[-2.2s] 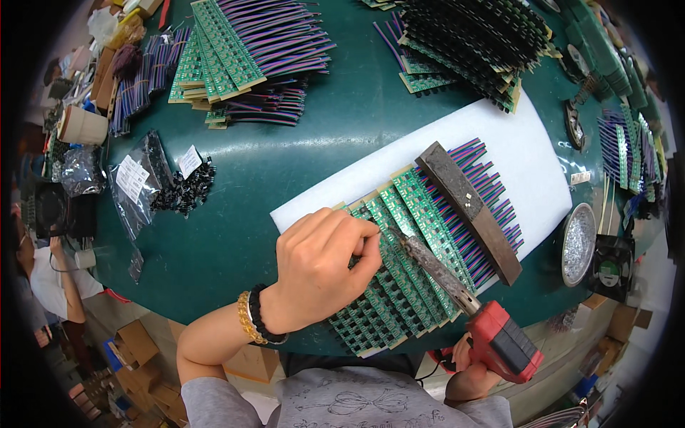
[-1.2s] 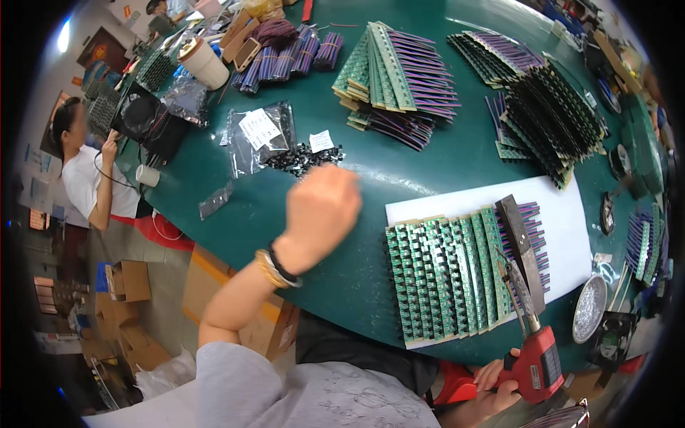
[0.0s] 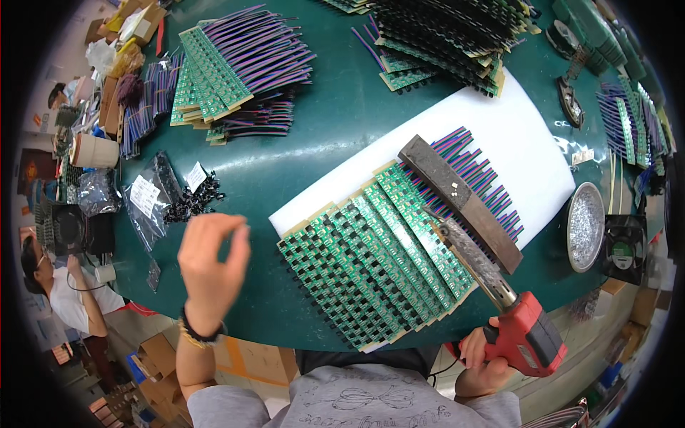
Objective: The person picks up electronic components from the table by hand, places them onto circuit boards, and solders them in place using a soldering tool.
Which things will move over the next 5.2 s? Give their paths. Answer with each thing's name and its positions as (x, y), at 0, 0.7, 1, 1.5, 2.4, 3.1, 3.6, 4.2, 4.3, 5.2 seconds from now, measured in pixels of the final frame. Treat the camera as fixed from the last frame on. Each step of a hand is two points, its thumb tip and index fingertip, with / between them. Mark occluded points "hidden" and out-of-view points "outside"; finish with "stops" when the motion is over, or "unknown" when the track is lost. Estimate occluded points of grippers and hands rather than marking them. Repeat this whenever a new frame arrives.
red soldering gun: (521, 318) (495, 313) (494, 311) (494, 314) (491, 312) (493, 311) (497, 316) (500, 318) (500, 318) (517, 320)
left hand: (243, 231)/(240, 221) (356, 236)/(353, 232) (356, 235)/(353, 233) unknown
right hand: (502, 371)/(492, 309) (492, 371)/(476, 332) (490, 365)/(477, 324) (487, 372)/(476, 335) (488, 371)/(471, 340) (490, 368)/(476, 325) (489, 374)/(476, 336) (493, 371)/(476, 346) (492, 373)/(475, 353) (505, 377)/(491, 317)

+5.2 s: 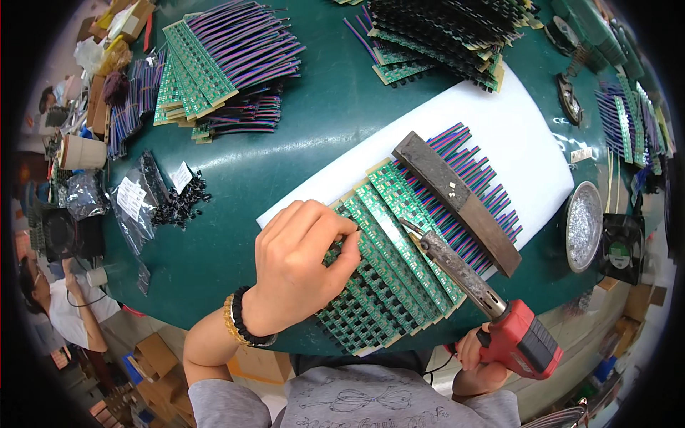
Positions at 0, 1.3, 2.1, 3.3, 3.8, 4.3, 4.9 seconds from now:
red soldering gun: (514, 321) (535, 312) (534, 313) (525, 321) (506, 313) (498, 311) (521, 331)
small black electronic component: hidden hidden hidden hidden hidden (434, 359) (367, 238)
left hand: (346, 235)/(343, 236) (340, 235)/(333, 234) (341, 241)/(339, 238) (212, 235)/(213, 222) (428, 381)/(445, 363) (410, 373)/(425, 357) (355, 245)/(355, 244)
right hand: (502, 378)/(487, 318) (523, 362)/(502, 308) (522, 365)/(505, 313) (506, 373)/(495, 316) (454, 354)/(486, 311) (435, 356)/(469, 310) (475, 362)/(495, 320)

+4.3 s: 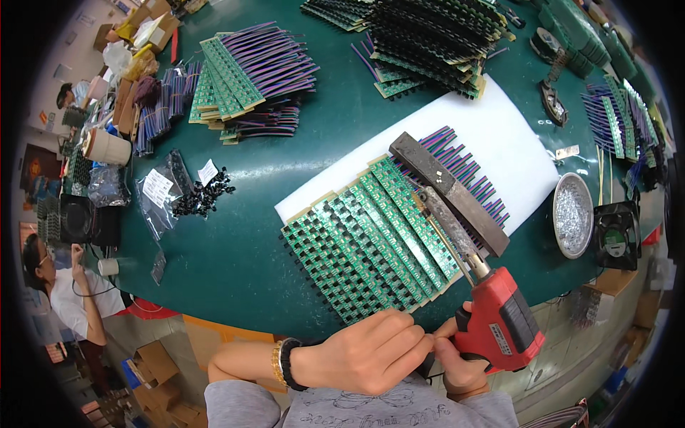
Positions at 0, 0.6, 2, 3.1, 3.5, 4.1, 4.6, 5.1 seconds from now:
red soldering gun: (493, 294) (519, 315) (490, 322) (489, 323) (508, 305) (516, 286) (511, 290) (508, 293)
small black electronic component: (432, 336) (370, 223) (370, 224) (369, 222) hidden hidden hidden hidden
left hand: (410, 352)/(424, 333) (359, 230)/(359, 227) (359, 231)/(358, 230) (361, 228)/(358, 230) (363, 225)/(360, 223) (236, 195)/(234, 184) (236, 196)/(233, 198) (241, 209)/(240, 194)
right hand: (435, 342)/(465, 293) (475, 348)/(493, 307) (481, 361)/(468, 344) (486, 361)/(467, 341) (495, 358)/(484, 300) (506, 336)/(495, 288) (498, 339)/(490, 287) (491, 343)/(483, 291)

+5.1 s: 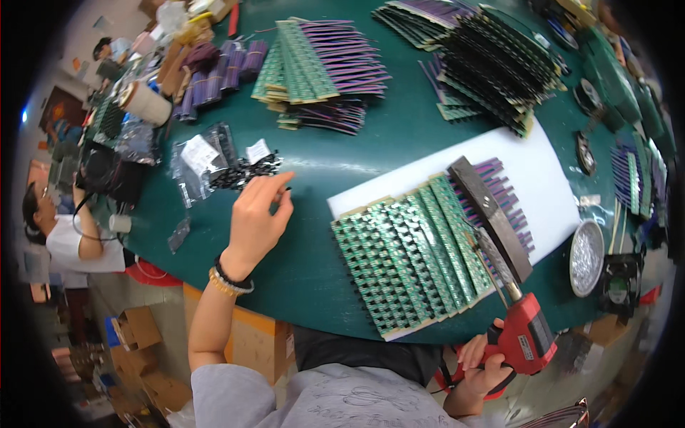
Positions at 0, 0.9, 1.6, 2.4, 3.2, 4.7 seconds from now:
red soldering gun: (522, 317) (504, 317) (501, 320) (500, 353) (498, 347) (583, 333)
small black electronic component: (288, 188) (453, 349) (446, 346) (421, 243) (423, 243) hidden
left hand: (286, 194)/(291, 180) (431, 360)/(448, 346) (421, 352)/(441, 338) (409, 246)/(409, 246) (408, 245)/(413, 241) (264, 190)/(265, 180)
right hand: (502, 360)/(500, 313) (450, 352)/(483, 311) (452, 348)/(487, 311) (494, 394)/(480, 352) (489, 395)/(475, 370) (563, 357)/(572, 327)

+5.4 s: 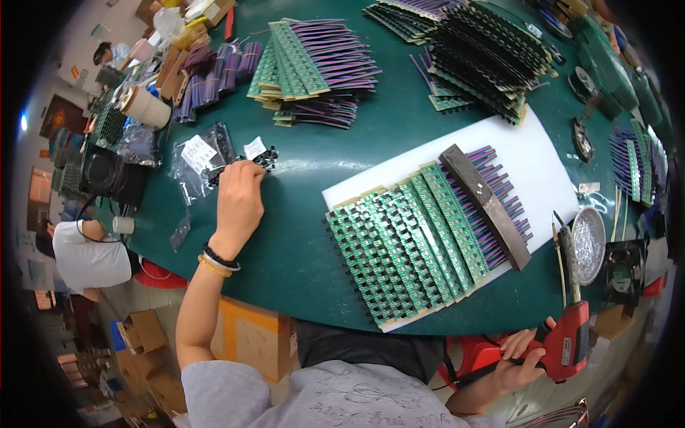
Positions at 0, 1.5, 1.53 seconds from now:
red soldering gun: (572, 323) (519, 342) (520, 346)
small black electronic component: (264, 173) (419, 238) (419, 238)
left hand: (259, 177)/(261, 173) (407, 244)/(412, 240) (407, 242)/(411, 239)
right hand: (546, 350)/(554, 314) (495, 381)/(498, 325) (500, 386)/(499, 328)

